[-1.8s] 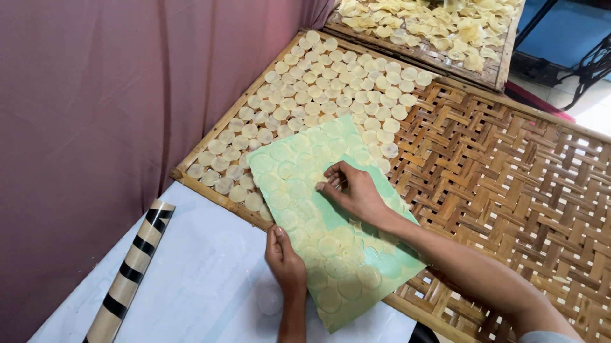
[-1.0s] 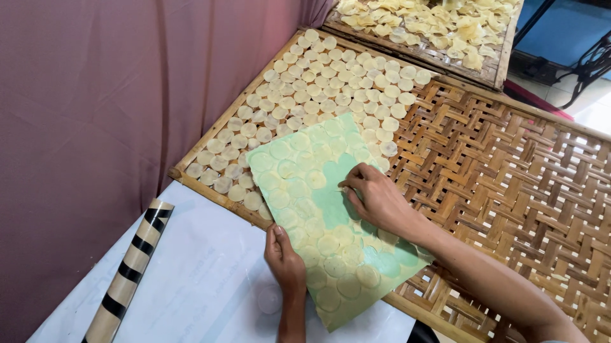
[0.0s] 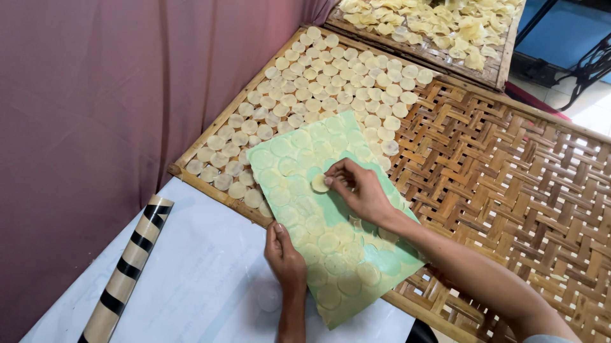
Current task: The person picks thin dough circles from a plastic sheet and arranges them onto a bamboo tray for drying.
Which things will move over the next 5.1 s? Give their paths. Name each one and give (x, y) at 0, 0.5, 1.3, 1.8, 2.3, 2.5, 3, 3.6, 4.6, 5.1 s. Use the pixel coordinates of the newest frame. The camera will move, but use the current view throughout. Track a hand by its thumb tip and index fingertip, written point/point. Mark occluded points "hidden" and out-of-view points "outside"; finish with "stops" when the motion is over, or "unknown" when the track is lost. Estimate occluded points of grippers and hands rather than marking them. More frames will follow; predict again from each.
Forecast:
green plastic sheet with dough: (333, 218) (338, 216) (342, 215) (339, 215) (340, 215) (341, 218) (341, 217) (338, 214) (338, 207) (333, 204)
thin dough circle: (320, 183) (402, 112) (429, 88) stops
thin dough circle: hidden hidden hidden hidden hidden hidden (377, 152) (404, 138) (446, 76) (460, 82)
right hand: (329, 182)/(329, 176) (411, 111)/(413, 110) (394, 133)/(391, 127) (374, 160)/(378, 158) (372, 156)/(374, 149) (371, 155)/(371, 148) (372, 155)/(377, 151) (407, 141)/(405, 136) (440, 83)/(448, 72) (461, 149)/(460, 145)

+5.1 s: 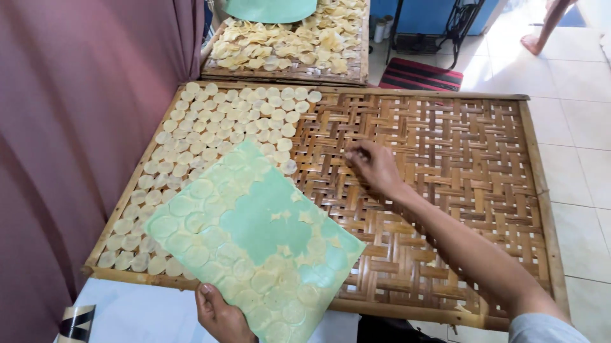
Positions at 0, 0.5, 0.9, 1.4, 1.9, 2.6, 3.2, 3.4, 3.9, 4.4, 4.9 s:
green plastic sheet with dough: (254, 246) (283, 235) (288, 254) (339, 242) (343, 248) (327, 261) (330, 259) stops
left hand: (206, 284)/(217, 274) (232, 273)/(243, 261) (251, 297)/(257, 282) (333, 295)/(318, 269) (313, 295)/(330, 278) (309, 326)/(316, 301) (314, 326)/(321, 301) stops
right hand: (351, 151)/(350, 148) (371, 225)/(378, 234) (352, 277)/(349, 271) (382, 254)/(390, 260) (417, 222)/(418, 213) (386, 239)/(391, 236) (368, 215)/(378, 209) (373, 203)/(381, 201) (336, 256)/(338, 252) (354, 206)/(359, 194) (345, 218)/(336, 212)

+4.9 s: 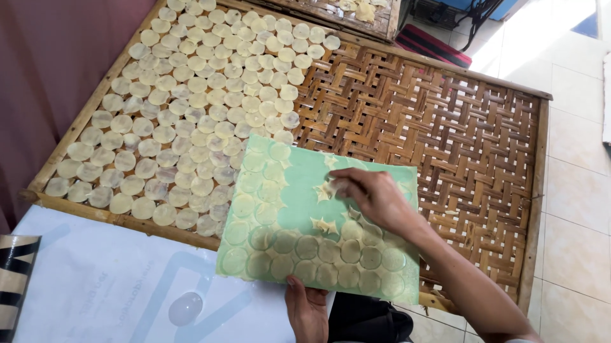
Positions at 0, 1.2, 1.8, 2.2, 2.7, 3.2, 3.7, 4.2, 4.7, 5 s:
green plastic sheet with dough: (321, 219) (321, 222) (330, 225) (338, 239) (330, 230) (325, 231) (326, 229) stops
thin dough circle: hidden (360, 172) (333, 92) (356, 59) (356, 45) stops
thin dough circle: (380, 195) (380, 195) (380, 195) (380, 195) (380, 195) (385, 193) (349, 132) (331, 55) (340, 53) (340, 53)
left hand: (289, 278)/(299, 256) (290, 280)/(298, 260) (292, 283)/(297, 261) (293, 285)/(304, 269) (288, 284)/(302, 267) (284, 288)/(296, 266) (285, 284)/(291, 260) (285, 279)/(299, 259) stops
right hand: (349, 180)/(339, 172) (363, 171)/(371, 169) (341, 86)/(342, 83) (364, 55)/(367, 53) (369, 63)/(373, 56) (386, 196)/(388, 192) (356, 127)/(357, 124) (340, 50)/(343, 49) (359, 129)/(361, 124) (405, 218)/(400, 213)

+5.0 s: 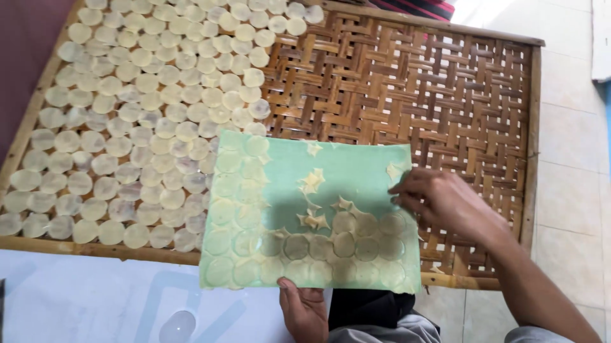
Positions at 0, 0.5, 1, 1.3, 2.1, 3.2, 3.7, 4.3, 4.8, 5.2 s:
green plastic sheet with dough: (311, 213) (307, 209) (309, 205) (314, 206) (314, 208) (305, 203) (269, 209) (266, 217) (274, 216) (279, 214)
thin dough circle: (392, 224) (369, 199) (343, 172) (302, 66) hidden (316, 24) stops
thin dough circle: hidden hidden hidden hidden hidden hidden (354, 214) (354, 214) (313, 129) (283, 39)
left hand: (281, 283)/(290, 255) (280, 281)/(286, 251) (281, 277)/(288, 249) (282, 272)/(283, 246) (281, 271)/(284, 244) (275, 273)/(282, 243) (255, 290)/(266, 251) (262, 295)/(274, 256) stops
right hand: (395, 198)/(390, 192) (384, 216)/(386, 206) (350, 160)/(351, 158) (310, 59)/(309, 54) (304, 39)/(306, 28) (335, 129)/(334, 127) (365, 192)/(357, 186) (352, 216)/(353, 205) (317, 117)/(318, 114) (286, 28)/(292, 27)

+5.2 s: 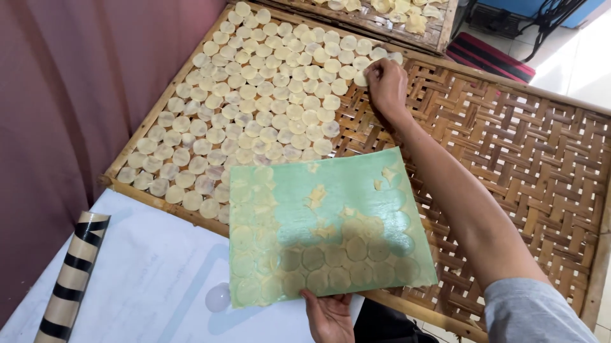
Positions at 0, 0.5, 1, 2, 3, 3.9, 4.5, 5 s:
thin dough circle: hidden hidden hidden (382, 217) (378, 211) (389, 177) (389, 160) (383, 84)
left hand: (301, 295)/(312, 267) (326, 288)/(324, 265) (348, 285)/(343, 264) (350, 284)/(348, 265) (350, 284)/(347, 266) (351, 284)/(348, 267) (351, 284)/(350, 266) (352, 284)/(342, 260)
right hand: (366, 71)/(371, 71) (372, 127)/(369, 118) (375, 216)/(376, 205) (384, 210)/(388, 205) (392, 212)/(392, 206) (400, 171)/(404, 172) (398, 167)/(402, 166) (388, 78)/(392, 76)

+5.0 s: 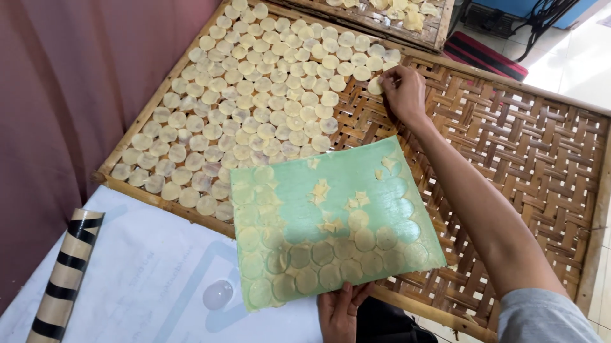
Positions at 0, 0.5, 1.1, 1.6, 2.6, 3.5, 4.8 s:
thin dough circle: (358, 219) (358, 219) (358, 219) (358, 219) (358, 219) (355, 221) (357, 81)
left hand: (346, 284)/(336, 260) (347, 283)/(342, 262) (349, 285)/(347, 267) (350, 284)/(350, 266) (351, 283)/(348, 263) (350, 283)/(347, 263) (350, 283)/(340, 260)
right hand: (382, 79)/(385, 77) (380, 80)/(388, 64) (353, 197)/(349, 189) (366, 217)/(365, 210) (370, 199)/(377, 194) (364, 220)/(368, 211) (359, 78)/(363, 74)

